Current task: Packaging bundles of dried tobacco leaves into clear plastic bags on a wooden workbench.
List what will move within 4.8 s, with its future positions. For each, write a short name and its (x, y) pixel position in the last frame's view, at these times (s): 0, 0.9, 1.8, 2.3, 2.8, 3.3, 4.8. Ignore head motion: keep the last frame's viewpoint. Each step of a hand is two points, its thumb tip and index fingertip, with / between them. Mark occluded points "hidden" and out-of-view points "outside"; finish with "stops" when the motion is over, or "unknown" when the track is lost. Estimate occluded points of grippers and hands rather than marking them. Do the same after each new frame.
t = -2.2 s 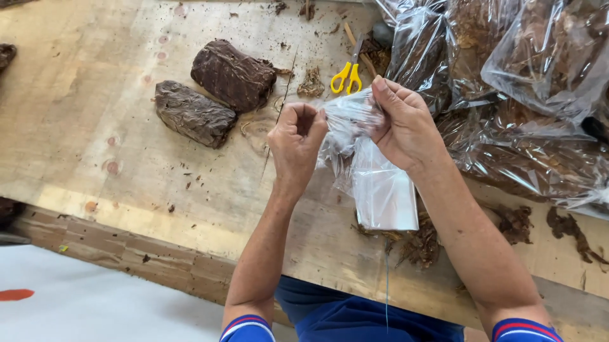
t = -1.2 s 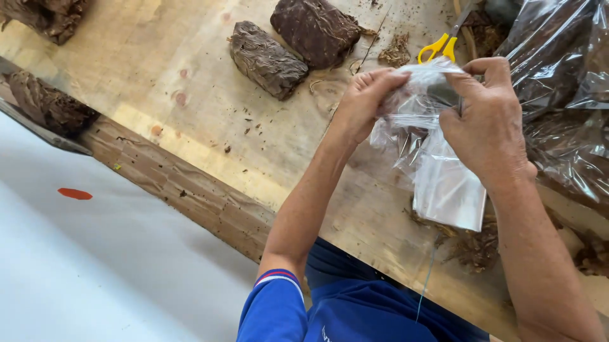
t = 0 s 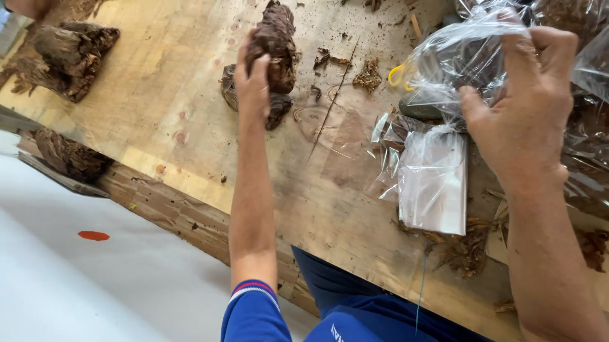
dark brown tobacco leaf bundle: (274, 48) (337, 149) (323, 166) (328, 176) (339, 185) (329, 173) (304, 158)
clear plastic bag: (462, 62) (383, 100) (346, 104) (345, 105) (323, 126) (320, 131) (295, 127)
left hand: (270, 59)/(253, 31) (300, 190)/(299, 167) (300, 192)/(300, 164) (296, 226)/(301, 154) (348, 181)/(345, 163) (336, 171)/(323, 156) (269, 148)/(269, 138)
right hand: (463, 89)/(501, 28) (380, 144)/(365, 97) (386, 128)/(343, 102) (379, 123)/(337, 92) (348, 148)/(328, 139) (324, 153)/(304, 150) (321, 198)/(337, 150)

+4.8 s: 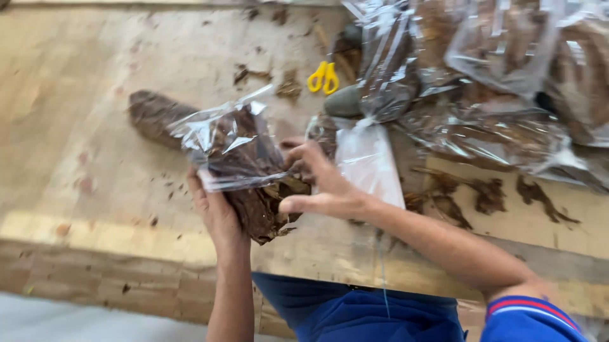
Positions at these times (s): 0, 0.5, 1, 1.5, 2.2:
dark brown tobacco leaf bundle: (249, 173) (280, 153) (292, 123) (263, 151) (254, 129)
clear plastic bag: (233, 143) (273, 123) (282, 118) (259, 138) (263, 127)
left hand: (209, 170)/(205, 160) (238, 165)/(242, 167) (298, 202)/(295, 201) (282, 204)/(205, 143) (248, 173)/(220, 157)
right hand: (277, 209)/(281, 159) (287, 172)/(310, 150) (303, 155)/(335, 141) (278, 135)/(282, 140) (232, 201)/(252, 190)

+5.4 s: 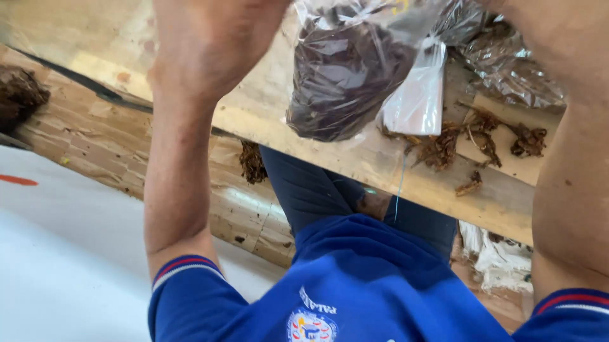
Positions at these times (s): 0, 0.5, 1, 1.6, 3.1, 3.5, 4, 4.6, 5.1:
dark brown tobacco leaf bundle: hidden (346, 83) (368, 107) (342, 127) (335, 115) (333, 110) (332, 109) (333, 108) (331, 113)
clear plastic bag: hidden (357, 63) (372, 94) (344, 124) (335, 115) (333, 110) (332, 109) (333, 108) (331, 113)

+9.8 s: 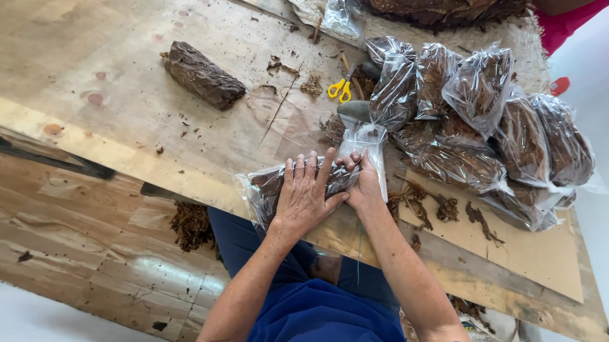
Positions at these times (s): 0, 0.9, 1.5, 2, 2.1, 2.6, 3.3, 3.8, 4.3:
dark brown tobacco leaf bundle: (300, 188) (300, 190) (297, 189) (308, 182) (309, 181) (313, 183) (302, 184) stops
clear plastic bag: (300, 188) (300, 190) (297, 189) (309, 180) (310, 180) (314, 181) (302, 184) stops
left hand: (350, 197)/(331, 149) (349, 201)/(337, 158) (351, 199)/(346, 161) (350, 194)/(346, 157) (350, 194)/(346, 157) (355, 196)/(346, 155) (354, 197)/(340, 155) (352, 198)/(336, 156) (350, 197)/(335, 154)

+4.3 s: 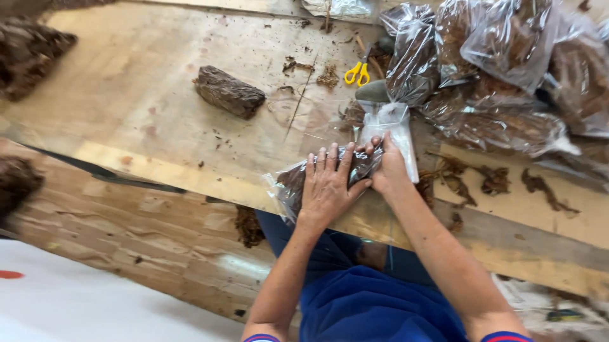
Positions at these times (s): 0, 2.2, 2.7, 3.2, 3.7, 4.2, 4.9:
dark brown tobacco leaf bundle: (324, 179) (325, 184) (322, 184) (323, 178) (333, 190) (378, 212) (375, 229)
clear plastic bag: (324, 179) (332, 181) (328, 181) (330, 176) (345, 180) (384, 191) (376, 216)
left hand: (372, 185)/(351, 143) (377, 188)/(359, 150) (375, 188)/(355, 150) (372, 182)/(352, 145) (352, 185)/(326, 163) (378, 204)/(352, 135) (402, 169)/(406, 164)

